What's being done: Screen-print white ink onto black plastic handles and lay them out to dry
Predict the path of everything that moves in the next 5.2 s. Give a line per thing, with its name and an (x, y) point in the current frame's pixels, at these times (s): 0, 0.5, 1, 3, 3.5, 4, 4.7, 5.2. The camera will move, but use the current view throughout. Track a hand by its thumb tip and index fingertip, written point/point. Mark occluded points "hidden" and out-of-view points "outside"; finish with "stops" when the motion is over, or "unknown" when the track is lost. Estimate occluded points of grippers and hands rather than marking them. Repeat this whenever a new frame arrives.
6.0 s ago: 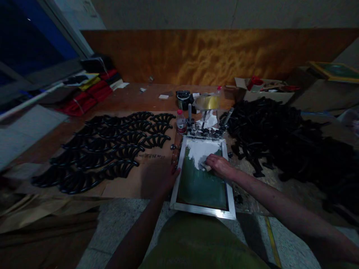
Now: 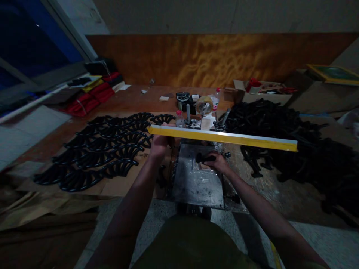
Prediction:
aluminium screen-printing frame with green mesh: (216, 137) (213, 139) (202, 172) (215, 138) (215, 138) (215, 138) (206, 160) (200, 174)
small wooden squeegee: (206, 125) (206, 125) (206, 125) (206, 125) (206, 125) (206, 125) (206, 125) (204, 142)
black plastic handle: (205, 158) (203, 159) hidden (189, 168) hidden hidden hidden hidden
black plastic handle: (255, 168) (255, 168) (255, 168) (255, 168) (229, 164) (204, 159) hidden hidden
left hand: (167, 125)/(172, 136) (171, 124)/(173, 135) (170, 156)/(176, 156) (193, 169)/(196, 171) unknown
right hand: (204, 163)/(205, 159) (203, 163)/(202, 155) (228, 153)/(224, 150) (198, 174)/(195, 172) (251, 163)/(250, 159) (211, 157)/(214, 161) unknown

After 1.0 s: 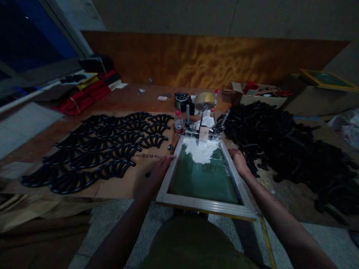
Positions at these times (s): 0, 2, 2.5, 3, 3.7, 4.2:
aluminium screen-printing frame with green mesh: (204, 173) (218, 140) (218, 140) (218, 140) (209, 161) (200, 175)
small wooden squeegee: (204, 134) (204, 134) (204, 134) (204, 134) (204, 134) (204, 143)
black plastic handle: (253, 169) (253, 169) (228, 164) (203, 160) hidden hidden
left hand: (169, 157)/(175, 157) (192, 170)/(195, 172) unknown
right hand: (226, 153)/(222, 150) (197, 175)/(194, 172) (249, 163)/(247, 160) (210, 158)/(213, 162) unknown

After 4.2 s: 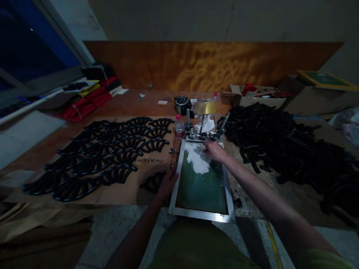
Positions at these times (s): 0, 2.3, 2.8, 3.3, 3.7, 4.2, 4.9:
aluminium screen-printing frame with green mesh: (202, 179) (221, 144) (221, 144) (221, 144) (220, 142) (204, 181) (201, 178)
small wooden squeegee: (205, 146) (209, 131) (209, 131) (209, 131) (209, 131) (209, 131) (200, 164)

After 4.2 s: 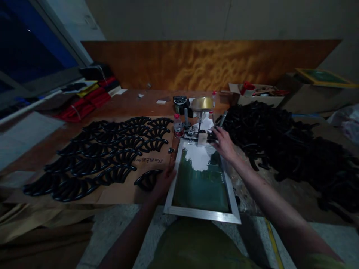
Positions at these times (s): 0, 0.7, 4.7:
aluminium screen-printing frame with green mesh: (202, 179) (200, 176) (203, 152)
small wooden squeegee: (203, 138) (197, 162) (205, 132)
left hand: (175, 170)/(176, 166) (177, 173)/(176, 169) (157, 174)/(157, 178)
right hand: (215, 143)/(214, 132) (203, 167)/(201, 167) (236, 166)/(235, 165)

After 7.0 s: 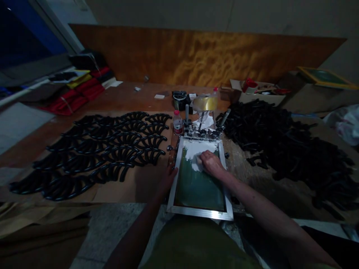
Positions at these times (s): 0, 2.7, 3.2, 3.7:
aluminium screen-printing frame with green mesh: (200, 176) (213, 144) (206, 162) (200, 177)
small wooden squeegee: (199, 159) (204, 128) (204, 128) (205, 141)
black plastic handle: (254, 161) (205, 159) (202, 164) hidden
left hand: (178, 168)/(177, 164) (158, 156)/(158, 163) unknown
right hand: (206, 162)/(202, 161) (206, 164)/(204, 164) (214, 164)/(209, 156) (205, 145)/(202, 142)

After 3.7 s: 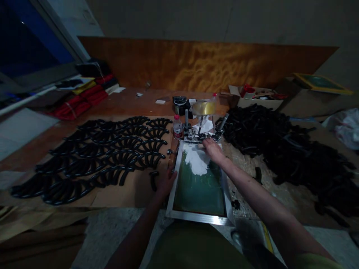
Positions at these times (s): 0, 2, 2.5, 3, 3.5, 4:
aluminium screen-printing frame with green mesh: (200, 181) (218, 144) (218, 144) (205, 177) (199, 180) (200, 179)
small wooden squeegee: (204, 145) (206, 134) (206, 134) (206, 134) (204, 149) (199, 164)
black plastic handle: (258, 176) (254, 172) (201, 165) hidden hidden hidden
right hand: (204, 149)/(201, 145) (258, 174)/(250, 171) (205, 168)/(202, 166) unknown

